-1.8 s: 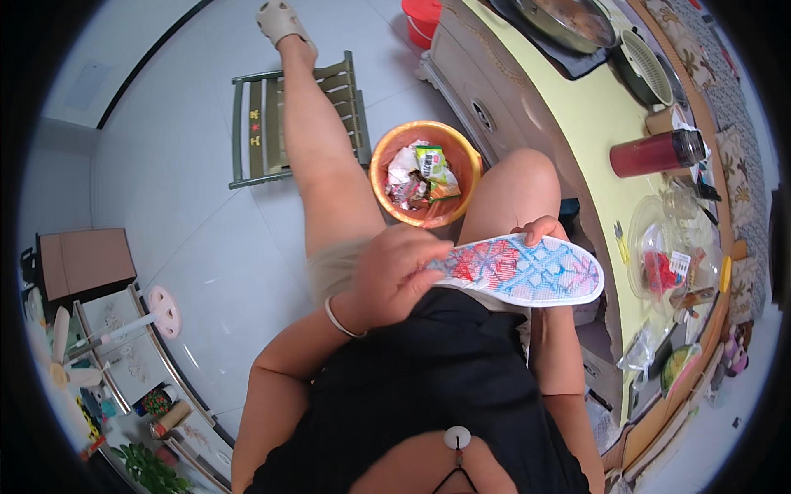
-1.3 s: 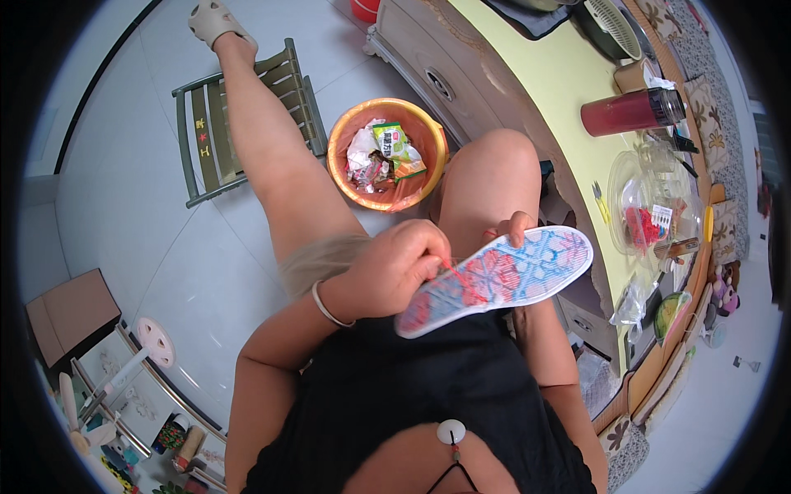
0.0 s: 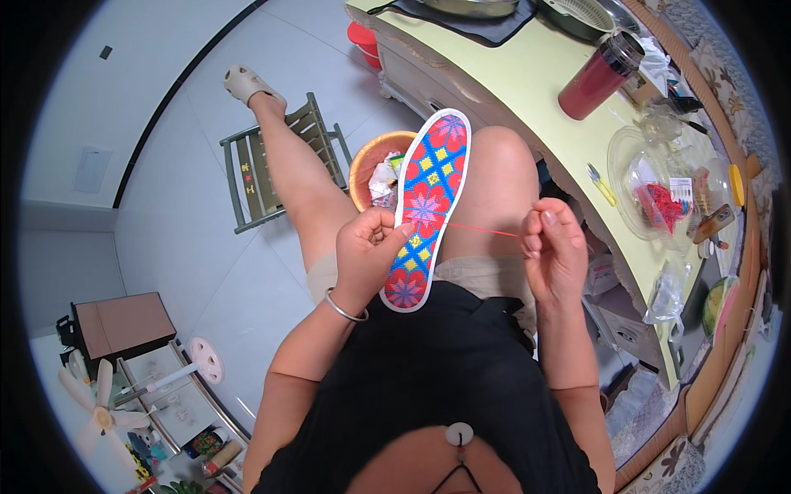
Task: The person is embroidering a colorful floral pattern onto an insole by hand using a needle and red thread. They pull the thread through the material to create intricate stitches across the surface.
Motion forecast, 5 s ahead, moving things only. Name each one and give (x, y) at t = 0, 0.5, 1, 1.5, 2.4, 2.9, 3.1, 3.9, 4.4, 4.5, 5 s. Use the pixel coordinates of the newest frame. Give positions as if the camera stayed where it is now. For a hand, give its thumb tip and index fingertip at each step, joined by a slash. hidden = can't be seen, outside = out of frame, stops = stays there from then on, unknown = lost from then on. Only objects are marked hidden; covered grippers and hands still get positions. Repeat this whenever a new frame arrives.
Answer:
floral embroidered insole: (426, 207) (324, 195) (386, 202) (434, 221) (437, 219) (443, 216) (442, 210) (469, 254) (410, 233) (383, 226) (399, 226)
needle with red thread: (519, 236) (665, 274) (667, 251) (440, 252) (429, 254) (422, 257) (423, 257) (582, 221) (622, 212) (650, 227) (645, 219)
left hand: (408, 228)/(403, 231) (319, 213)/(320, 219) (364, 232)/(367, 230) (407, 257)/(410, 250) (413, 261)/(411, 254) (415, 262)/(411, 258) (403, 256)/(396, 249) (420, 275)/(419, 263) (365, 266)/(365, 259) (348, 260)/(348, 255) (362, 256)/(356, 242)
right hand: (552, 212)/(542, 204) (699, 260)/(698, 250) (685, 254)/(683, 247) (458, 257)/(458, 247) (449, 265)/(448, 261) (436, 268)/(433, 259) (439, 255)/(444, 245) (466, 200)/(445, 196) (653, 194)/(652, 208) (680, 220)/(679, 235) (670, 219)/(669, 212)

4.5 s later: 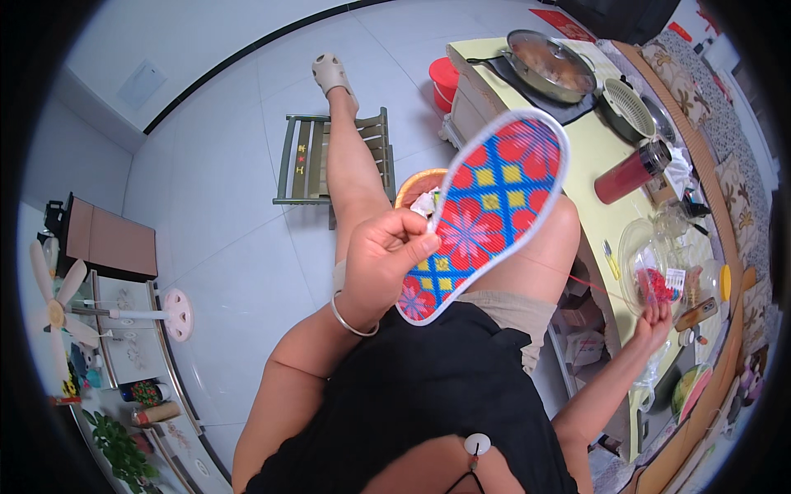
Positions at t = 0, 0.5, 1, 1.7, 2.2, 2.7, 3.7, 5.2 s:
floral embroidered insole: (477, 222) (483, 229) (483, 234) (487, 242) (486, 245) (483, 244) (471, 243) (470, 249)
needle with red thread: (643, 308) (642, 296) (509, 265) hidden hidden hidden hidden hidden
left hand: (439, 239)/(437, 236) (445, 243)/(443, 230) (449, 251)/(450, 244) (452, 253)/(458, 251) (457, 267)/(458, 258) (461, 274)/(459, 256) (449, 266)/(449, 255) (443, 260)/(450, 265)
right hand: (670, 306)/(666, 317) (663, 298)/(663, 293) (514, 243)/(510, 238) (484, 248)/(486, 225) (483, 247)/(482, 229) (484, 242)/(480, 231) (497, 253)/(495, 259) (492, 259)/(497, 267)

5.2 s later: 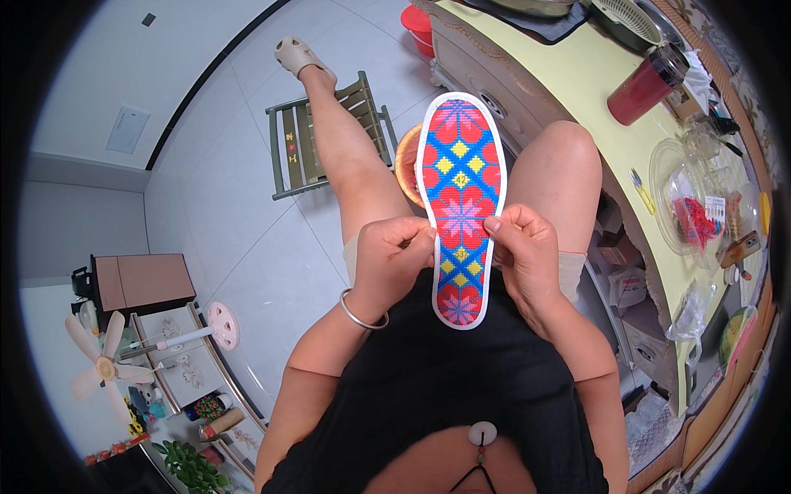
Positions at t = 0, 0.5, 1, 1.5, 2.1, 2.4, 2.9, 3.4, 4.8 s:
floral embroidered insole: (461, 212) (463, 213) (465, 210) (468, 216) (468, 217) (466, 215) (467, 215) (463, 210) (480, 230)
left hand: (432, 231)/(443, 234) (433, 231)/(442, 238) (439, 231)/(442, 220) (439, 238)/(444, 224) (438, 238)/(443, 222) (435, 239)/(441, 221) (435, 240)/(439, 222) (431, 239)/(434, 218) (441, 248)/(424, 231)
right hand: (490, 219)/(498, 227) (491, 219)/(500, 227) (497, 219)/(499, 226) (464, 232)/(460, 221) (472, 230)/(467, 224) (471, 237)/(469, 237) (478, 224)/(472, 225) (480, 226)/(472, 220) (480, 187)/(467, 173)

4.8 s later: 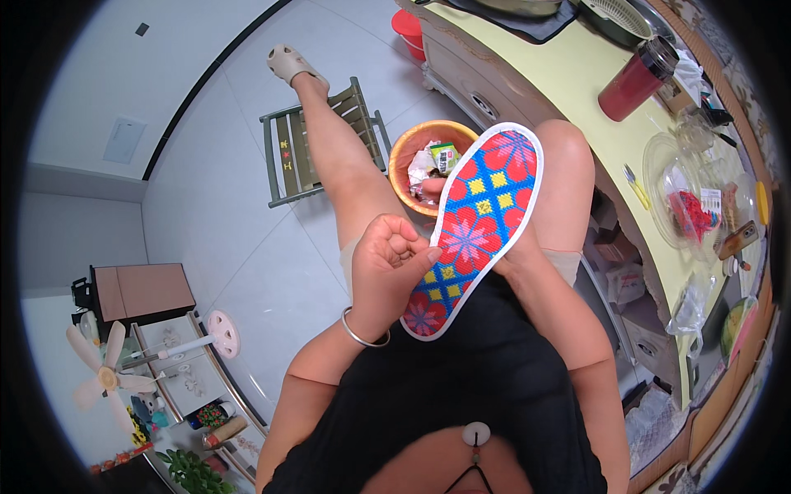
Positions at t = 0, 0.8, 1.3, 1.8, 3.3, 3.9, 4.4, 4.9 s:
floral embroidered insole: (472, 232) (462, 227) (462, 225) (461, 233) (392, 227) stops
left hand: (434, 251)/(417, 235) (434, 249)/(432, 235) (433, 245)/(431, 236) (434, 247)/(434, 242) (408, 229)/(420, 248) stops
right hand: (471, 190)/(458, 175) (471, 207)/(464, 189) (466, 212)/(459, 193) (461, 221)/(456, 204) (444, 248)/(440, 238) (439, 254)/(443, 242) stops

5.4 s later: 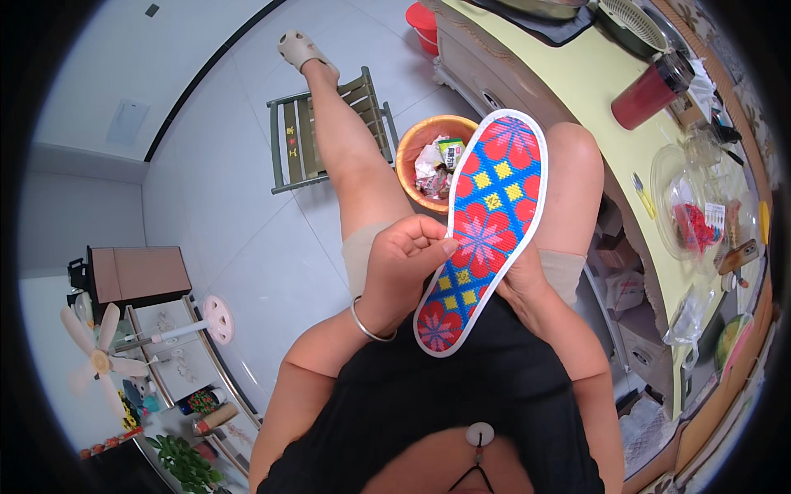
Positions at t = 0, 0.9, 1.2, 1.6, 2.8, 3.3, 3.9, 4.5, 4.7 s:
floral embroidered insole: (483, 232) (420, 220) (418, 218) (414, 217) (474, 219) (435, 181) (417, 169) (455, 186) (456, 187)
needle with red thread: (445, 239) (451, 242) (446, 239) (452, 239) hidden (474, 238) (461, 226) (450, 215) (448, 213)
left hand: (452, 241)/(452, 237) (440, 231)/(443, 249) (443, 231)/(438, 254) (439, 224)/(435, 246) (445, 239)/(442, 232) (413, 199)/(410, 195) (394, 187)/(388, 184) (428, 216)/(421, 207) (429, 217)/(421, 208)
right hand: (482, 225)/(476, 198) (456, 245)/(465, 241) (456, 250)/(465, 245) (461, 246)/(472, 243) (497, 210)/(503, 193) (539, 253)/(542, 243) (686, 220)/(689, 207) (463, 219)/(467, 213) (464, 218)/(463, 213)

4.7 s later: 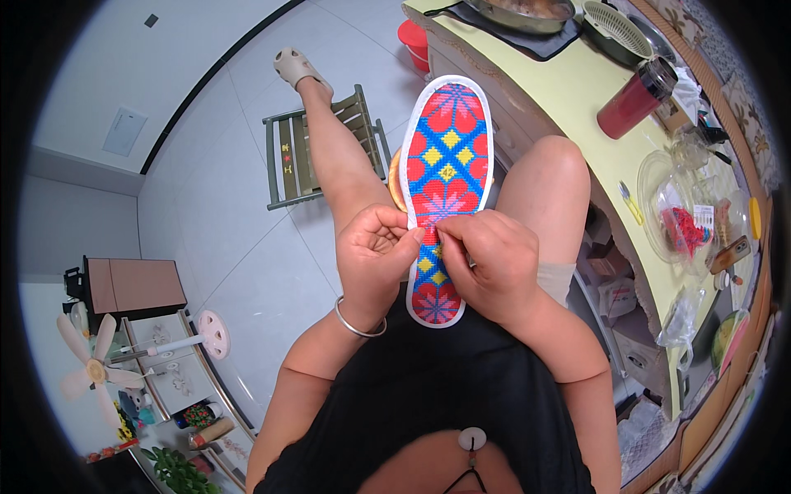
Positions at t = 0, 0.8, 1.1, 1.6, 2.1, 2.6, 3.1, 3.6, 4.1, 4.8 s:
floral embroidered insole: (444, 203) (450, 194) (441, 202) (484, 234) (296, 189) (362, 216) (360, 220) (452, 223) (448, 214) (355, 185)
needle with red thread: (436, 227) (437, 232) (446, 250) (461, 279) (671, 226) (412, 235) (409, 237) hidden hidden (694, 230)
left hand: (419, 231)/(411, 223) (421, 235)/(412, 232) (407, 234)/(399, 228) (436, 244)/(439, 229) (298, 204)/(302, 202) (401, 219)/(395, 239) (403, 223)/(398, 244) (424, 238)/(436, 229) (419, 230)/(418, 225) (337, 199)/(334, 201)
right hand: (452, 232)/(450, 227) (438, 243)/(444, 232) (485, 207)/(492, 200) (492, 193)/(472, 178) (704, 227)/(706, 224) (433, 242)/(433, 235) (435, 243)/(429, 233) (450, 236)/(448, 221) (501, 213)/(507, 197) (738, 237)/(741, 227)

